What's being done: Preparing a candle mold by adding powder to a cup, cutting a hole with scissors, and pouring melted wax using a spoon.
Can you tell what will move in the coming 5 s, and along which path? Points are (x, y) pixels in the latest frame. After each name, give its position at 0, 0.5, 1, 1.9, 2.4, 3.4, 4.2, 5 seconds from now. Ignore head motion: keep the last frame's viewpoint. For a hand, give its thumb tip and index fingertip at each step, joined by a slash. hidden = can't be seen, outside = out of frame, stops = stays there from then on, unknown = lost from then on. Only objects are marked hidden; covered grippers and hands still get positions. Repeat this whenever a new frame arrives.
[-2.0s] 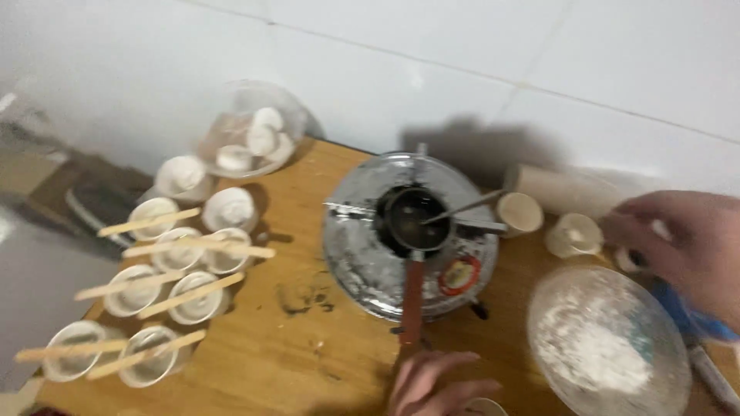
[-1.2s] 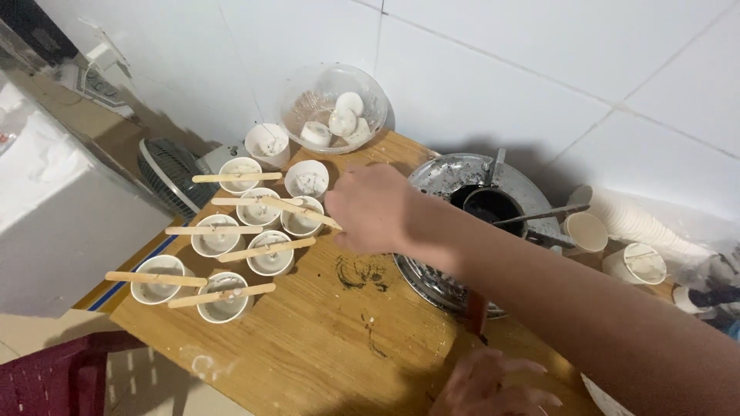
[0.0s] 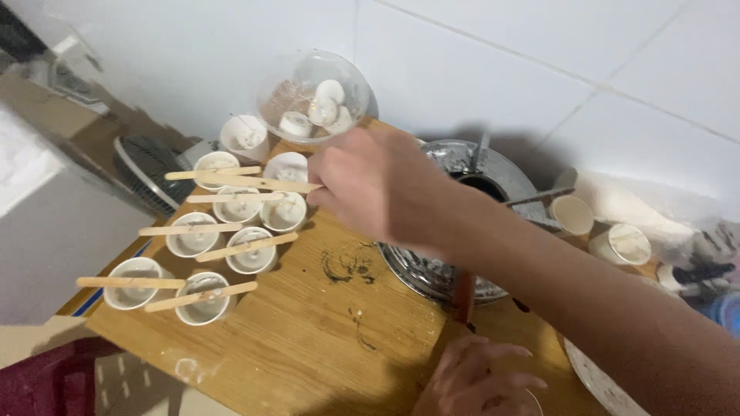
wooden craft stick: (260, 183) (648, 358) outside (524, 401) (529, 404) (535, 407) (534, 400) (529, 393)
left hand: (524, 390)/(535, 382) (559, 414)/(537, 408) outside/(522, 371) (526, 392)/(515, 365) (526, 384)/(519, 368) (513, 368)/(506, 387) (514, 358)/(506, 383) (511, 351)/(502, 384)
right hand: (310, 194)/(328, 197) outside/(676, 399) outside outside outside outside/(588, 406) outside/(582, 403) outside/(579, 399)

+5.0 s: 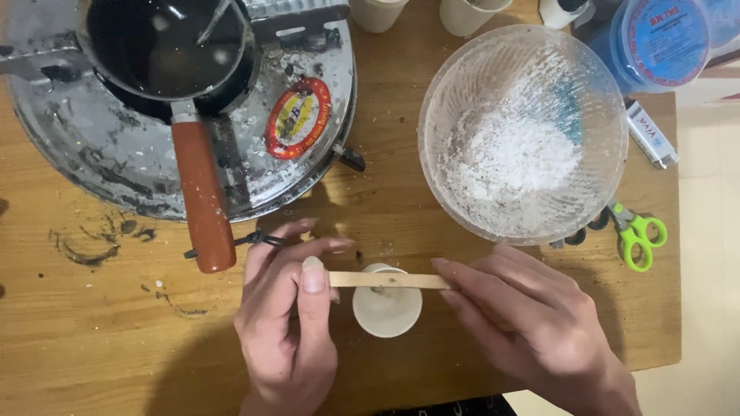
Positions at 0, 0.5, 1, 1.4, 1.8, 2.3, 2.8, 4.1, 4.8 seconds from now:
wooden craft stick: (384, 280) (385, 277) (383, 303) (384, 312) (383, 313) (389, 316) stops
metal spoon: (215, 18) (215, 18) (215, 18) (215, 18) (215, 18) (215, 18) (215, 18) outside (482, 138)
left hand: (310, 269)/(335, 301) (314, 265)/(346, 260) (315, 284)/(324, 307) (317, 291)/(327, 319) (315, 291)/(328, 322) (315, 330)/(320, 317) (303, 286)/(314, 255) (212, 330)/(205, 266) (261, 364)/(181, 283)
right hand: (449, 290)/(441, 260) (447, 286)/(437, 258) (444, 308)/(436, 278) (441, 320)/(437, 284) (434, 324)/(434, 287) (436, 352)/(451, 276) (499, 190)/(521, 192) outside (646, 27)/(587, 121)

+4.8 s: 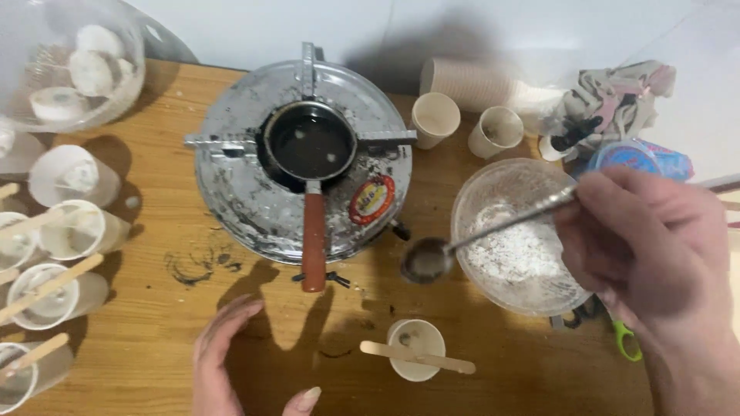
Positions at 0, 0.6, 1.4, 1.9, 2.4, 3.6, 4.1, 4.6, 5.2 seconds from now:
metal spoon: (499, 225) (493, 321) (488, 338) (495, 390) (483, 386) outside (517, 317) (369, 109) (360, 129)
left hand: (310, 385)/(260, 306) (317, 386)/(263, 305) (319, 382)/(265, 305) (319, 380)/(266, 305) (287, 409)/(269, 325) (356, 382)/(357, 330) (272, 345)/(304, 342) (259, 343)/(261, 321) (316, 302)/(331, 293)
right hand: (586, 181)/(561, 224) (567, 297)/(546, 320) (558, 331)/(547, 368) outside/(551, 402) (553, 415)/(531, 397) outside (604, 290)/(575, 318) (443, 76)/(420, 117) (419, 89)/(400, 132)

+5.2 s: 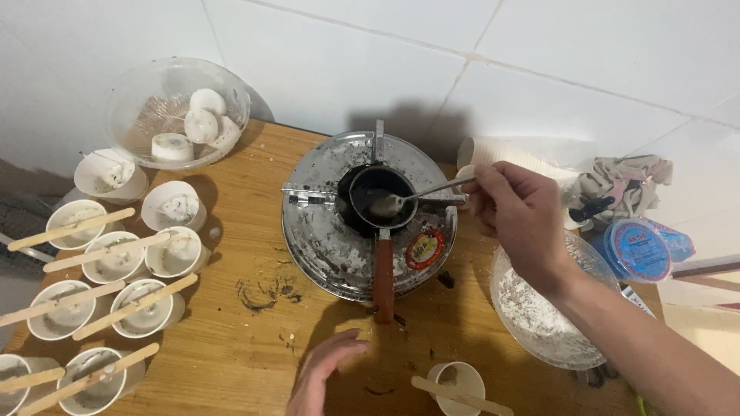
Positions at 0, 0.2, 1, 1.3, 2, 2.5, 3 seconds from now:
metal spoon: (430, 191) (440, 188) (442, 183) (445, 188) (478, 216) (537, 337) (537, 372)
left hand: (339, 341)/(353, 334) (393, 355)/(381, 333) outside/(435, 334) outside/(435, 333) outside/(383, 347) (334, 393)/(316, 358) (325, 380)/(313, 356)
right hand: (481, 167)/(464, 196) (494, 162)/(477, 191) (498, 150)/(484, 186) (501, 158)/(487, 191) (544, 193)/(530, 225) (606, 316)/(607, 369) (609, 364)/(597, 403)

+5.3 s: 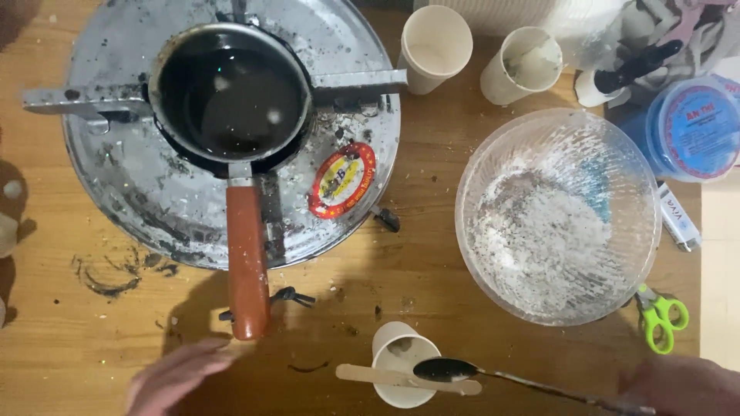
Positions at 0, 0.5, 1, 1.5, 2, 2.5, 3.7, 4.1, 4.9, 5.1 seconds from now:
wooden craft stick: (408, 379) (408, 379) (412, 378) (408, 398) (403, 401) (411, 385) (418, 358) (410, 362) (400, 369) (400, 369)
metal spoon: hidden (541, 358) (580, 363) (587, 365) (591, 367) (586, 366) (601, 323) (602, 326) (474, 227) (352, 88)
left hand: (219, 364)/(226, 351) outside/(354, 318) (404, 410)/(395, 282) outside/(380, 297) outside/(383, 310) outside/(372, 301) (385, 394)/outside (378, 400)/outside unknown

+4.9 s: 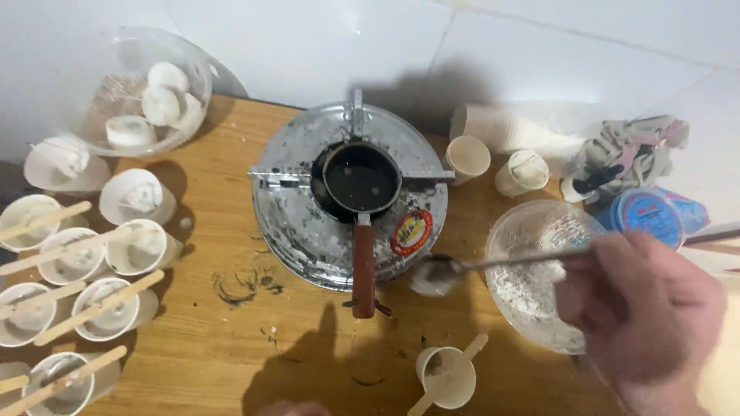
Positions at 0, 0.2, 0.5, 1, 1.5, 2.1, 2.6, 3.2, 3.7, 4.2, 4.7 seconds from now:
metal spoon: (509, 262) (452, 184) (411, 174) (410, 175) (421, 171) (522, 245) (567, 396) (539, 394) (526, 388) (523, 389) (523, 393)
right hand: (609, 240)/(576, 260) (534, 160)/(506, 202) (472, 143)/(455, 181) (467, 140)/(450, 179) (482, 137)/(465, 172) (602, 222)/(607, 272) (657, 392)/(629, 413) (620, 388)/outside (599, 379)/outside (582, 390)/outside (555, 398)/outside

